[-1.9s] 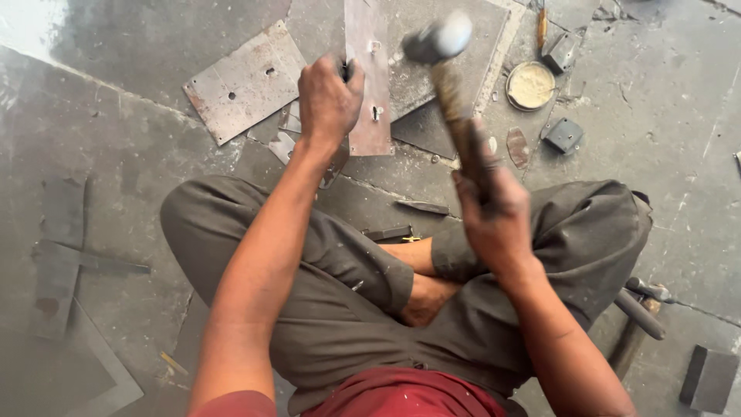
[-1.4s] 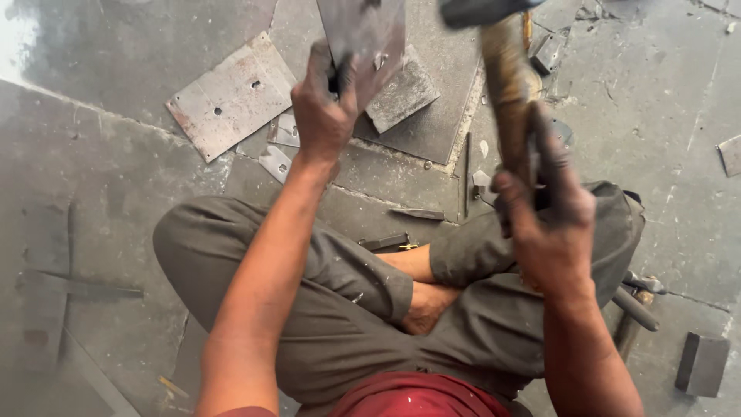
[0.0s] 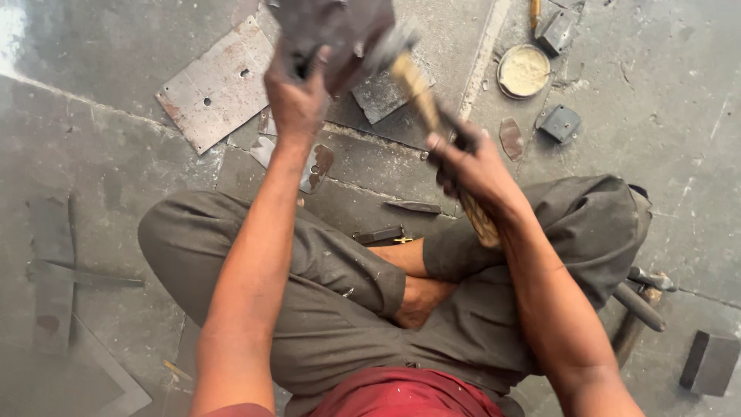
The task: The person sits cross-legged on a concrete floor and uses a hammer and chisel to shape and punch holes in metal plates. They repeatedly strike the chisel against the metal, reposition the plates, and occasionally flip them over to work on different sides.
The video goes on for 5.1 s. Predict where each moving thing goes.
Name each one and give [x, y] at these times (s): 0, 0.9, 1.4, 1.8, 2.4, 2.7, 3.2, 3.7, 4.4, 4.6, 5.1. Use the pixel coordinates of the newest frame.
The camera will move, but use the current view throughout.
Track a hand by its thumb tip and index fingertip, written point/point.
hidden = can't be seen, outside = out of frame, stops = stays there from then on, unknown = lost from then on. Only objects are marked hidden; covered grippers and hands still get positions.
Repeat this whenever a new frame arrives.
wooden-handled hammer: [431, 122] [415, 163] [430, 151] [422, 193] [399, 149] [407, 187] [409, 240] stops
large rectangular metal plate with keyhole: [338, 23] [336, 61] [335, 71] [334, 65] [351, 65] [350, 58] [427, 83] [430, 86] [445, 98] [446, 99] [460, 105]
left hand: [324, 51]/[307, 32] [320, 58]/[305, 43] [324, 60]/[300, 59] [313, 57]/[288, 35] [331, 53]/[305, 26] [312, 40]/[287, 22] [373, 77]/[374, 64] [381, 76]/[380, 73] [397, 86]/[397, 87] [391, 88]/[396, 83] [407, 87]/[407, 92]
right hand: [429, 143]/[440, 106] [450, 213]/[451, 162] [452, 203]/[461, 164] [435, 222]/[444, 177] [423, 196]/[428, 149] [422, 221]/[430, 177] [439, 152]/[423, 139] [452, 150]/[432, 143] [460, 162]/[441, 154] [459, 161]/[441, 153] [457, 153]/[438, 143]

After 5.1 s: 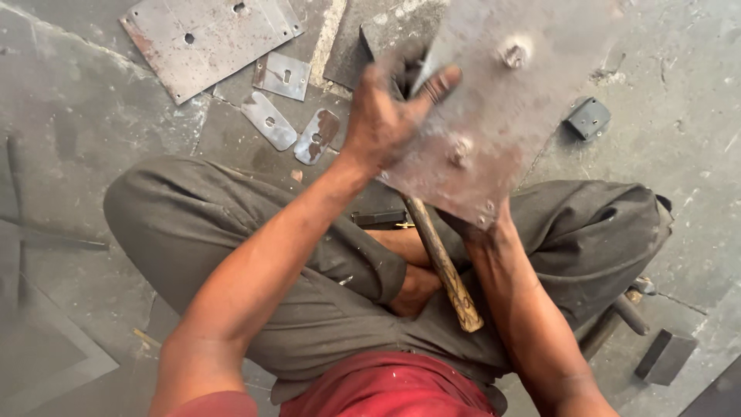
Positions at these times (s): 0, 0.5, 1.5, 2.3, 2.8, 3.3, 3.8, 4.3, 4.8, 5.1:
wooden-handled hammer: [435, 249] [435, 249] [435, 249] [435, 249] [435, 249] [435, 249] [435, 249] [435, 249] [506, 208] [722, 230]
large rectangular metal plate with keyhole: [496, 93] [465, 81] [258, 21] [322, 53] [339, 75] [372, 10] [463, 31] [373, 4] [409, 32] [385, 12]
short dark chisel: hidden hidden hidden [475, 156] [463, 145] [439, 153] [428, 156] stops
left hand: [449, 66]/[440, 68] [432, 63]/[419, 45] outside [341, 25]/[363, 39] outside outside [451, 58]/[435, 43] outside [386, 11]/[375, 4] outside
right hand: [476, 143]/[453, 126] [507, 128]/[463, 114] [445, 187]/[440, 165] [508, 188]/[535, 175] [485, 160]/[532, 138] [460, 143]/[471, 124] [470, 42]/[469, 44] [420, 158]/[446, 141] [490, 156]/[493, 133] [561, 175]/[702, 102]

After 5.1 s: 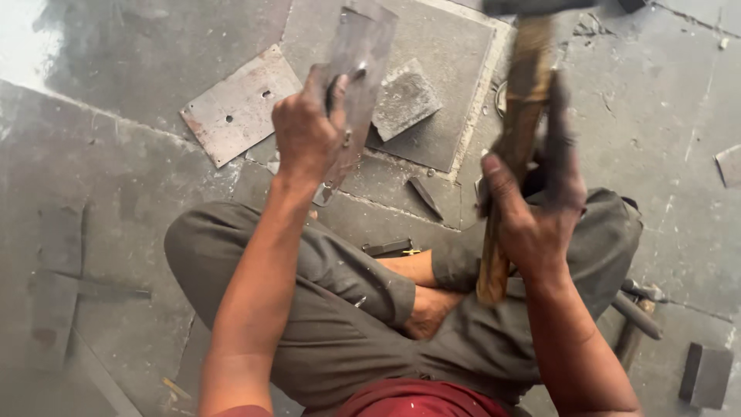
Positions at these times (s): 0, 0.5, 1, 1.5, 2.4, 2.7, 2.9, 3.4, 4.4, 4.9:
wooden-handled hammer: [518, 133] [453, 200] [439, 146] [497, 163] [466, 72] [419, 75] [419, 103] [420, 114] [418, 109] [442, 61]
large rectangular metal plate with keyhole: [357, 90] [365, 83] [370, 89] [395, 150] [382, 116] [380, 113] [382, 114] [383, 116] [383, 114] [348, 86]
left hand: [344, 79]/[337, 78] [359, 93]/[351, 86] [368, 98]/[359, 86] [394, 125]/[382, 125] [359, 102]/[339, 107] [357, 101]/[340, 105] [361, 101]/[339, 107] [361, 104]/[342, 114] [362, 103]/[344, 112] [327, 86]/[305, 97]
right hand: [483, 159]/[550, 92] [435, 181]/[441, 148] [443, 178]/[443, 123] [479, 164]/[508, 117] [455, 111]/[464, 63] [431, 115]/[425, 71] [433, 129]/[421, 88] [431, 129]/[422, 100] [428, 130]/[417, 88] [452, 107]/[456, 50]

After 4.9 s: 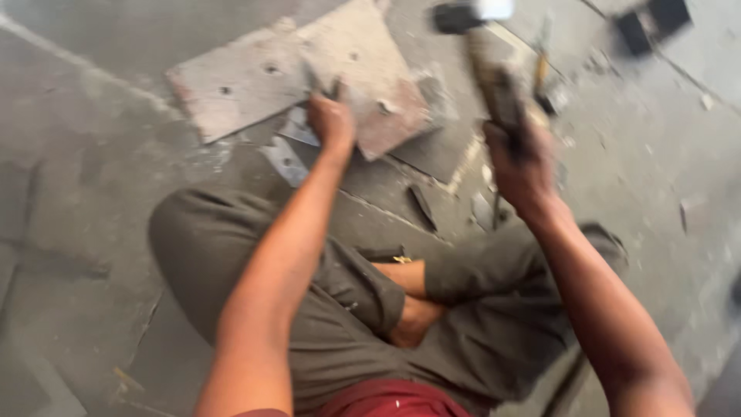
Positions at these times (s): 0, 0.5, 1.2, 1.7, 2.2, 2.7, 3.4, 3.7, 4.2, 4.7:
wooden-handled hammer: [492, 81] [468, 123] [466, 128] [449, 122] [443, 129] [446, 120] [451, 117] [519, 75] [442, 105] [442, 103]
large rectangular metal plate with keyhole: [365, 79] [377, 72] [386, 73] [386, 71] [382, 77] [383, 68] [379, 67] [392, 76] [392, 64] [392, 60]
left hand: [344, 74]/[316, 80] [352, 66]/[333, 69] [360, 65]/[332, 65] [362, 63]/[331, 65] [355, 68]/[334, 71] [357, 55]/[350, 66] [359, 44]/[329, 44] [411, 95]/[388, 86] [376, 108]/[360, 114] [380, 106]/[360, 111]
right hand: [488, 128]/[510, 74] [465, 159]/[474, 123] [461, 154]/[468, 118] [453, 149]/[455, 106] [449, 157]/[447, 115] [442, 152]/[445, 109] [457, 146]/[470, 103] [525, 119]/[572, 80] [458, 147]/[469, 103] [448, 148]/[449, 106]

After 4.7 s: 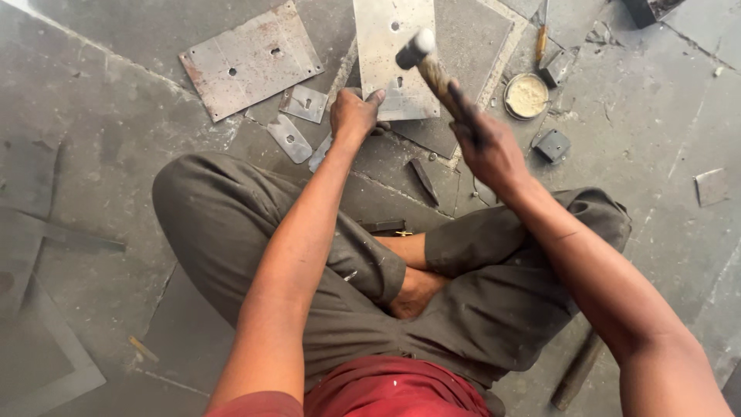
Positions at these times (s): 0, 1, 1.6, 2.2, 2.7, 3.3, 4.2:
wooden-handled hammer: [448, 95] [449, 92] [453, 97] [533, 158] [575, 193] stops
large rectangular metal plate with keyhole: [397, 51] [402, 96] [409, 107] [419, 102] [418, 51] [377, 52] [510, 61]
square metal anvil block: hidden hidden hidden [409, 106] [390, 81] [323, 17] [336, 20]
left hand: [385, 95]/[367, 102] [393, 97]/[367, 99] [399, 97]/[372, 100] [408, 98]/[400, 110] [386, 61]/[394, 73] [334, 25]/[329, 19] [359, 35]/[350, 35]
right hand: [450, 133]/[451, 90] [459, 116]/[459, 72] [460, 124]/[455, 84] [566, 151]/[577, 132] [540, 314]/[545, 304] [572, 348]/[591, 336] [493, 146]/[486, 122]

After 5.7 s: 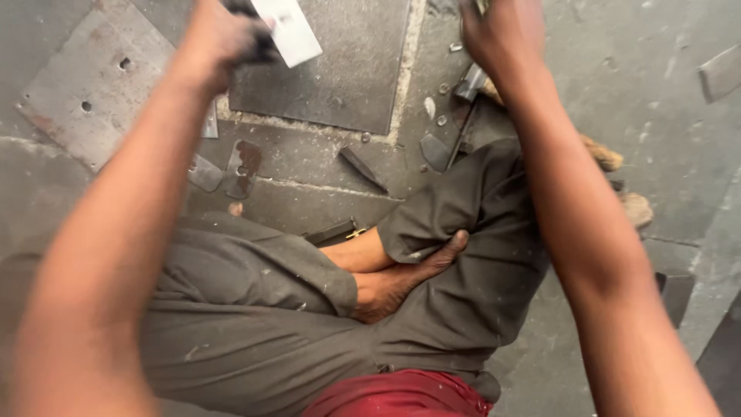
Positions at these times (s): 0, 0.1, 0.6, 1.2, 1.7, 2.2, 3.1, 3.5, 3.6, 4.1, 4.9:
wooden-handled hammer: [544, 123] [544, 123] [544, 123] [544, 123] [544, 123] [544, 123] [544, 123] [532, 140] [537, 149] [526, 128] [413, 148]
thin metal punch rod: [461, 136] [461, 136] [461, 130] [400, 136] [289, 88] [236, 36] [303, 62] [323, 88] [321, 93] [326, 90] [320, 109]
small rectangular slotted metal plate: [287, 25] [305, 33] [338, 41] [338, 41] [349, 65] [338, 48] [333, 61] [337, 77] [340, 80] [341, 77] [330, 73]
left hand: [273, 23]/[266, 21] [291, 26]/[282, 23] [376, 122]/[361, 119] [400, 129]/[400, 127] [308, 110]/[298, 123] [267, 41]/[272, 47] [331, 81]/[328, 77] [338, 92]/[336, 79] [339, 92]/[336, 81] [340, 87]/[338, 68] [340, 89]/[342, 73]
right hand: [473, 32]/[487, 24] [464, 89]/[497, 73] [459, 114]/[474, 99] [500, 82]/[511, 69] [360, 110]/[344, 41] [358, 80]/[358, 16] [388, 60]/[390, 28] [535, 151]/[544, 126] [532, 153]/[544, 130] [537, 162]/[567, 111] [452, 168]/[473, 163]

